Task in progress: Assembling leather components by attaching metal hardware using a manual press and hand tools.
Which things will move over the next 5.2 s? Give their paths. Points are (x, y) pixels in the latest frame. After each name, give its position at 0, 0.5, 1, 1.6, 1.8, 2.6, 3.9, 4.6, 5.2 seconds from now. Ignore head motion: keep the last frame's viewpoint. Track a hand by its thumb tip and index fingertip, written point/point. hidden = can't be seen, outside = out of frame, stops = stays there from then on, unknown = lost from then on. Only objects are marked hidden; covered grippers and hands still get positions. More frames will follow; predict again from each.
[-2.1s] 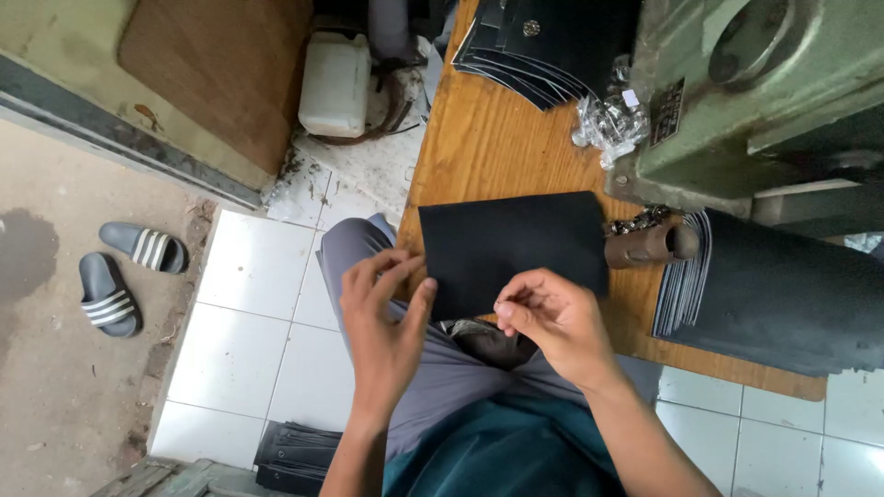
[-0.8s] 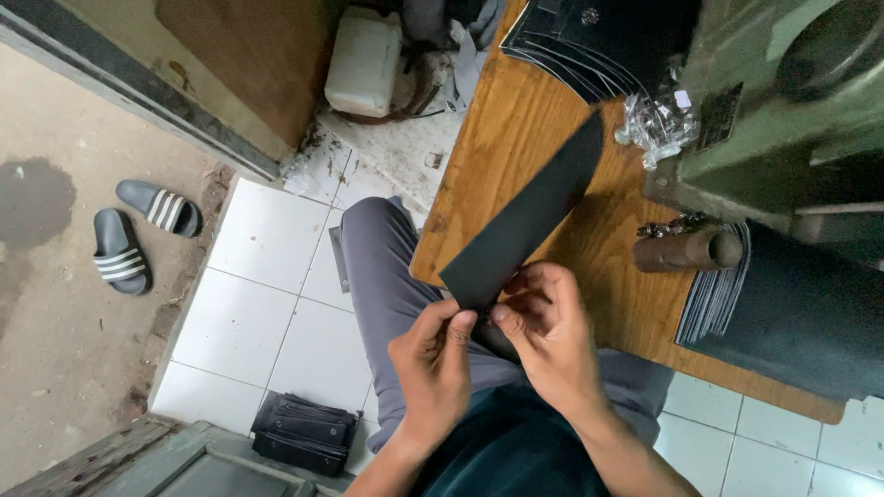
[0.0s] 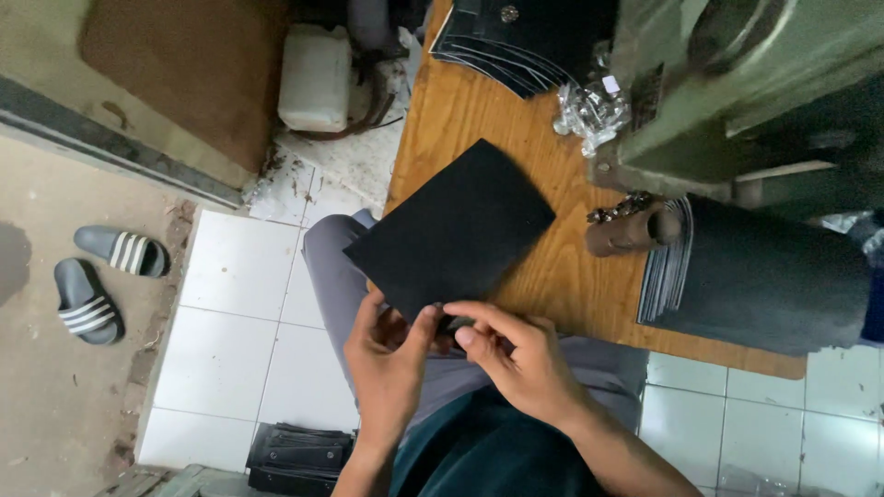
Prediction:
black leather panel with blue backing: (450, 232) (477, 202) stops
rusty metal pipe tool: (633, 232) (633, 232) (633, 232) (660, 201) (624, 154) (586, 118) stops
silver magnetic snap: (439, 315) (451, 270) stops
clump of metal snaps: (617, 208) (617, 208) (617, 208) (617, 208) (617, 208) (617, 208) (617, 208) (607, 220) (573, 216)
left hand: (431, 315)/(413, 287) (424, 270)/(330, 234) (551, 302)/(540, 267) (543, 304)/(546, 275) (541, 306)/(547, 275) (536, 310)/(541, 284) (538, 312)/(550, 287) (570, 295)/(573, 271) (568, 241)/(563, 225)
right hand: (463, 339)/(449, 312) (655, 306)/(660, 294) (652, 239)/(659, 184) (638, 207)/(670, 178) (606, 152)/(641, 132) (585, 208)/(589, 169) (666, 255)/(669, 217) (608, 234)/(614, 209) (606, 257)/(608, 242)

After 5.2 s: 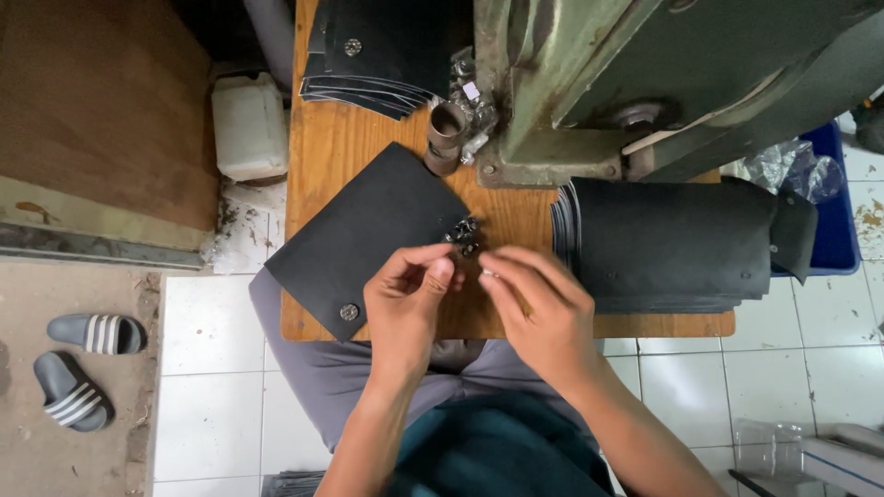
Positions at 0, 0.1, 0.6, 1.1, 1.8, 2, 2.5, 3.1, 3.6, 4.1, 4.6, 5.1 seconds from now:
black leather panel with blue backing: (367, 237) (367, 237) (367, 237) (367, 237) (367, 237) (367, 237) (367, 237) (367, 237) (367, 237) (367, 237) (327, 261) (324, 296)
silver magnetic snap: (349, 312) (349, 312) (349, 312) (349, 312) (349, 312) (349, 312) (349, 312) (349, 312) (349, 312) (349, 312) (308, 344) (275, 375)
silver magnetic snap: (454, 250) (448, 252) (423, 276) (461, 282) (479, 287) (470, 278) (436, 273) (402, 326) (407, 345) (445, 314) (457, 277) (437, 281)
clump of metal snaps: (464, 233) (462, 235) (499, 208) (516, 214) stops
left hand: (453, 263)/(448, 247) (441, 265)/(436, 247) (423, 284)/(416, 269) (456, 293)/(455, 287) (474, 292)/(472, 291) (467, 280)/(465, 286) (431, 285)/(428, 277) (400, 337)/(379, 321) (378, 346)/(378, 346) (333, 336)/(314, 302) (272, 329)/(257, 316) (174, 393)/(244, 331)
right hand: (485, 272)/(480, 259) (499, 242)/(487, 222) (489, 231)/(474, 216) (466, 295)/(466, 278) (488, 301)/(486, 293) (469, 318)/(466, 315) (495, 252)/(498, 237) (422, 334)/(406, 314) (425, 341)/(423, 326) (440, 317)/(435, 302) (461, 285)/(466, 276) (446, 292)/(443, 271)

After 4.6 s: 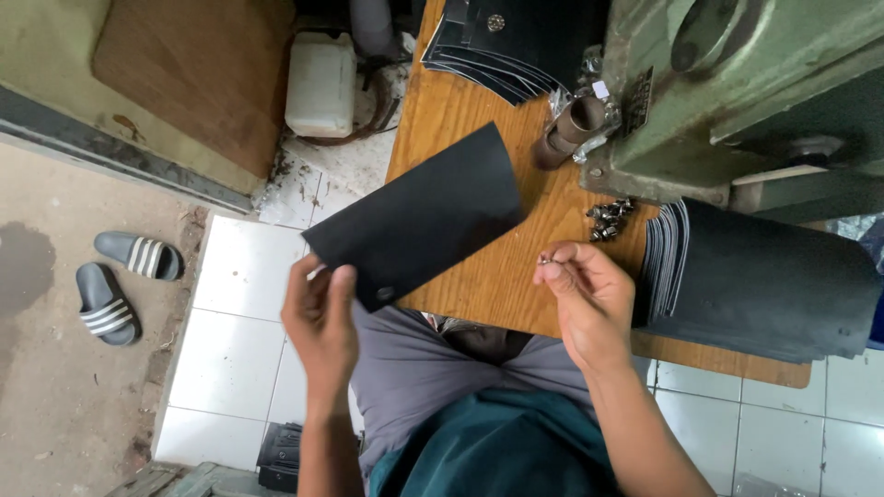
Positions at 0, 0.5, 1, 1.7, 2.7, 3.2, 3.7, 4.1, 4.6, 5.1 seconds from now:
black leather panel with blue backing: (418, 217) (416, 249) (401, 253) (402, 267) (460, 275) (467, 297) (453, 261) stops
rusty metal pipe tool: (568, 133) (568, 133) (568, 133) (568, 133) (568, 133) (561, 122) (526, 191) (464, 254) (405, 247) (397, 255)
silver magnetic snap: (385, 293) (359, 314) (340, 329) (351, 347) hidden hidden hidden hidden hidden hidden
silver magnetic snap: (544, 260) (525, 259) (500, 290) (500, 291) hidden hidden hidden hidden hidden hidden
left hand: (351, 271)/(339, 255) (259, 310)/(339, 265) (445, 295)/(463, 277) (454, 303)/(473, 277) (376, 323)/(394, 312) (392, 326)/(410, 345) (404, 285)/(416, 335) (398, 296)/(368, 276) (412, 281)/(377, 255) (410, 281)/(377, 254)
right hand: (546, 268)/(553, 261) (531, 272)/(533, 251) (504, 298)/(510, 292) (504, 298)/(524, 264) (526, 226)/(535, 245) (538, 148)/(563, 86) (516, 180)/(545, 157) (427, 269)/(441, 235) (357, 216)/(370, 260) (338, 230)/(368, 275)

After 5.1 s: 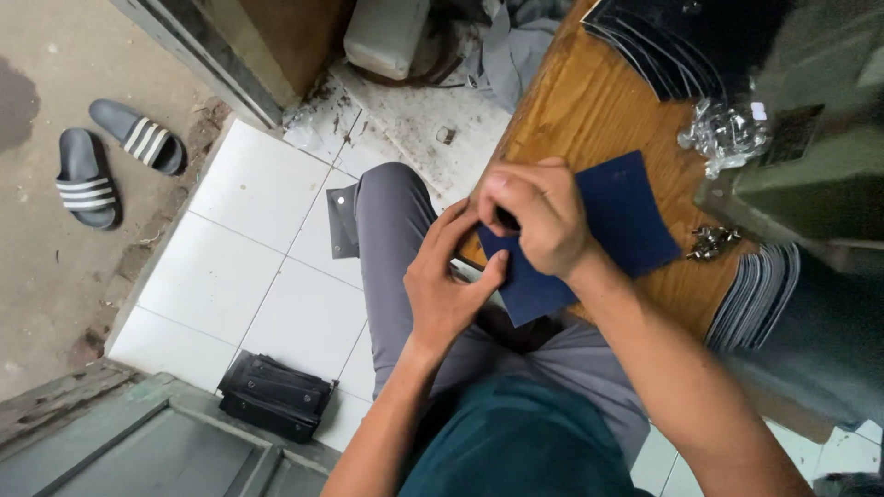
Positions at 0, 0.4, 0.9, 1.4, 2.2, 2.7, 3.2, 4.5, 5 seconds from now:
black leather panel with blue backing: (580, 237) (571, 243) (578, 232) (555, 232) (538, 233) (528, 229) stops
rusty metal pipe tool: (506, 218) (556, 199) (521, 209) (598, 238) (696, 230) (584, 158) (640, 213) (654, 171) (633, 169)
left hand: (507, 249)/(481, 211) (500, 248)/(468, 197) (505, 254)/(450, 196) (485, 257)/(444, 214) (595, 257)/(585, 186) (590, 254)/(577, 180) (590, 258)/(571, 179) (594, 269)/(561, 176) (593, 266)/(560, 176)
right hand: (487, 173)/(490, 230) (624, 142)/(590, 185) (578, 152)/(544, 189) (627, 216)/(603, 239) (767, 189)/(700, 223) (581, 114)/(574, 170) (678, 185)/(628, 209) (687, 115)/(645, 158) (631, 121)/(613, 166)

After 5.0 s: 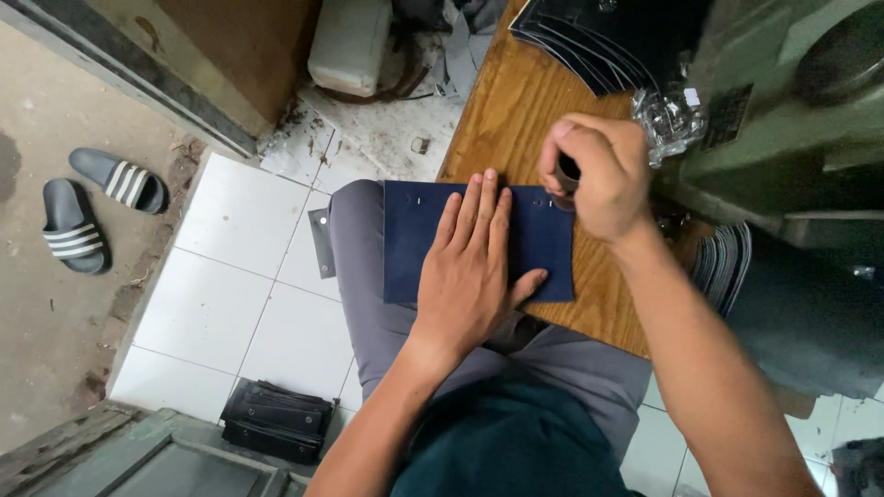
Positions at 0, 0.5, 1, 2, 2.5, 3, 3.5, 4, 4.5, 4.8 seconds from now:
black leather panel with blue backing: (478, 243) (478, 243) (529, 258) (520, 259) (520, 257) (517, 248) (527, 249) (527, 250) (519, 253) (486, 234)
rusty metal pipe tool: (566, 175) (570, 186) (575, 205) (484, 204) (484, 203) (470, 216) (453, 222) (457, 219) (591, 246) (655, 282)
left hand: (546, 272)/(503, 188) (546, 273)/(504, 187) (494, 263)/(512, 237) (436, 221)/(421, 206) (437, 221)/(424, 207) (437, 247)/(419, 219) (454, 259)/(425, 222) (454, 260)/(423, 222) (451, 266)/(410, 222) (401, 256)/(395, 246)
right hand: (555, 131)/(546, 175) (570, 139)/(557, 177) (596, 153)/(569, 197) (456, 157)/(452, 205) (453, 162)/(447, 204) (429, 176)/(429, 222) (397, 191)/(420, 245) (403, 183)/(422, 235) (614, 216)/(587, 239) (704, 271)/(674, 281)

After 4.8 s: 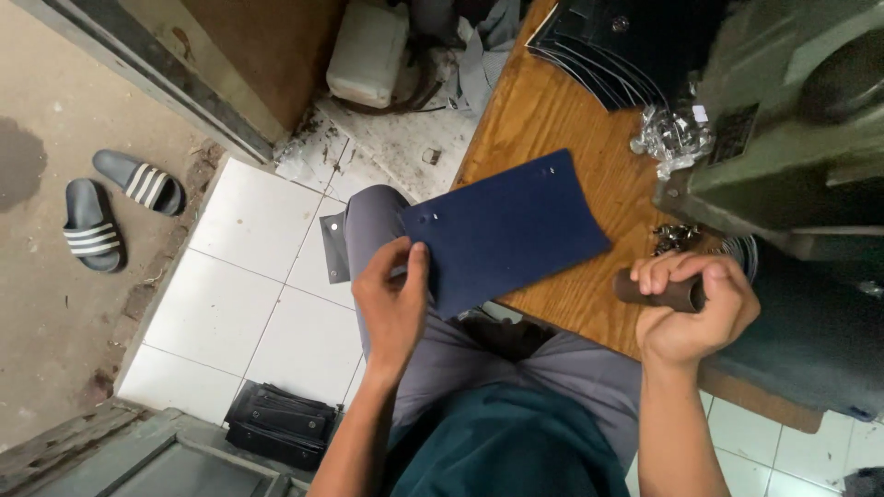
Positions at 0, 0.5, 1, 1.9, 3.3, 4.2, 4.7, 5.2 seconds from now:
black leather panel with blue backing: (503, 232) (430, 201) (468, 241) (443, 210) (647, 14) stops
rusty metal pipe tool: (663, 289) (665, 272) (671, 267) stops
silver magnetic snap: hidden hidden hidden (360, 232) (649, 90) stops
silver magnetic snap: hidden hidden hidden (503, 267) outside outside hidden hidden
left hand: (420, 249)/(415, 241) (346, 246)/(361, 241) (382, 238)/(395, 243) (361, 239)/(325, 204) (622, 79)/(606, 141) (545, 209)/(542, 194) (680, 239)/(707, 217) (751, 309)/(741, 269)
right hand: (712, 273)/(682, 283) (698, 267)/(719, 252) (536, 252)/(542, 216) (538, 253)/(531, 209) (642, 274)/(723, 259) (623, 215)/(636, 197) (793, 399)/(798, 396) (836, 363)/(883, 376)

